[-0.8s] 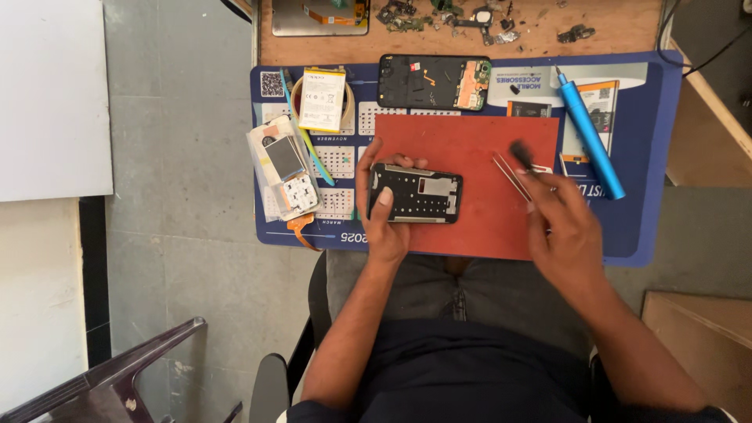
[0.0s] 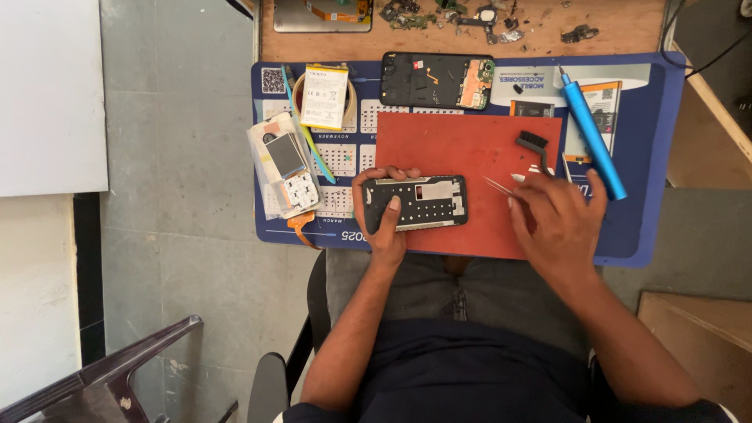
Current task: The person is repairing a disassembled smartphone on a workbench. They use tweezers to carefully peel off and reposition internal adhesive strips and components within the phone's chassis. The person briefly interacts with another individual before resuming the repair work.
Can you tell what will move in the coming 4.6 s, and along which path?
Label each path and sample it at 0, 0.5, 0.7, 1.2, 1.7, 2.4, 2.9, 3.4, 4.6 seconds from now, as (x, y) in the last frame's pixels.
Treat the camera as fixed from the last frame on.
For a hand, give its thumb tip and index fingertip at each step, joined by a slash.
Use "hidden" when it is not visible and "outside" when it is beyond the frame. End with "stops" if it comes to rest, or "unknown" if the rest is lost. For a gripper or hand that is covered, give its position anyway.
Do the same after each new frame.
metal tweezers: (517, 197) (500, 217) (500, 217) (499, 218) (498, 218) (498, 217) (498, 213) (501, 211) (551, 219)
left hand: (398, 200)/(381, 173) (393, 196)/(381, 171) (392, 195)/(382, 170) (392, 196)/(382, 171) (392, 196)/(381, 171) (393, 195)/(381, 171) (393, 193)/(381, 170) (398, 190)/(388, 166) (348, 167)/(421, 141)
right hand: (513, 200)/(519, 194) (490, 216)/(498, 208) (490, 216)/(498, 208) (488, 217)/(497, 211) (486, 218)/(493, 214) (486, 216)/(490, 210) (488, 212)/(493, 204) (491, 211)/(490, 192) (523, 217)/(518, 193)

